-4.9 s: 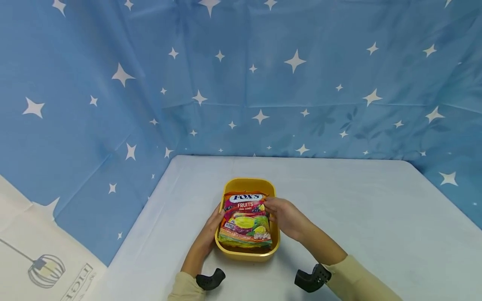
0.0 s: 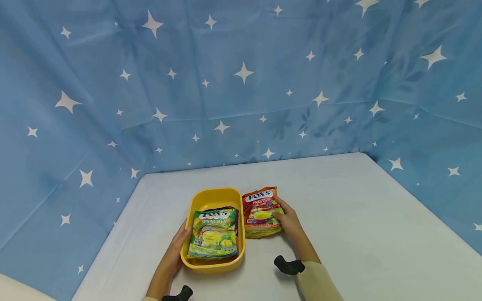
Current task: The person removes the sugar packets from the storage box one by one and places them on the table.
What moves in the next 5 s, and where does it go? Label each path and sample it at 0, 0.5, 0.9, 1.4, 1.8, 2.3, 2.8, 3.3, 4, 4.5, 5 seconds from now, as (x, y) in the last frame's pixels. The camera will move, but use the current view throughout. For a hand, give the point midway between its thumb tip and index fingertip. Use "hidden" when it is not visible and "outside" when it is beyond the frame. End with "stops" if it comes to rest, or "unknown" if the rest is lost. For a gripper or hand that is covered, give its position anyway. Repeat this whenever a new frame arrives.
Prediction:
green Fox's Spring Tea candy packet: (214, 234) (214, 234) (214, 234) (214, 234) (214, 234) (214, 234) (208, 231) (205, 231) (223, 224) (267, 198) (298, 196)
right hand: (278, 205) (277, 205) (278, 205) (279, 206) (279, 202) (235, 212) (231, 217) (223, 225) (244, 213) (291, 194) (320, 196)

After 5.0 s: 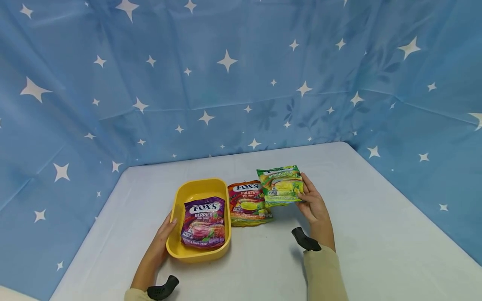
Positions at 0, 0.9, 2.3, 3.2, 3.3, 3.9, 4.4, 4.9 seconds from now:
green Fox's Spring Tea candy packet: (282, 186) (293, 197) (291, 197) stops
right hand: (303, 185) (315, 193) (314, 194) (313, 194) (312, 193) stops

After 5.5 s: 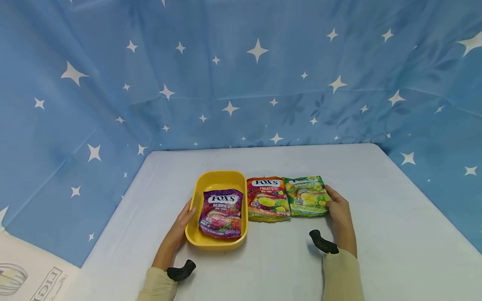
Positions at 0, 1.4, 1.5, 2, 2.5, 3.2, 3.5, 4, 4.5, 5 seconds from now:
right hand: (331, 196) (274, 170) (264, 174) (239, 195) (237, 200) (235, 199) stops

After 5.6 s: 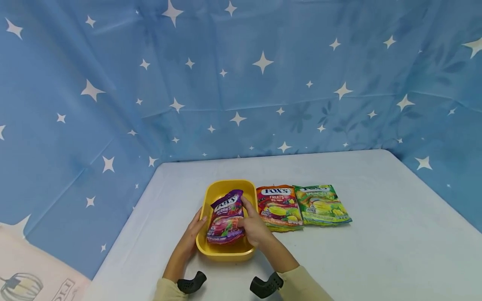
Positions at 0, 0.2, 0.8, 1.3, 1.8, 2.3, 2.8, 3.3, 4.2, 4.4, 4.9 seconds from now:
purple Fox's Berries candy packet: (226, 217) (226, 217) (226, 217) (228, 214) (227, 215) (231, 216) (251, 213) (281, 233) (312, 257) (317, 261) (321, 265)
right hand: (242, 210) (242, 210) (242, 210) (244, 208) (245, 208) (250, 208) (272, 205) (305, 226) (337, 250) (344, 254) (346, 258)

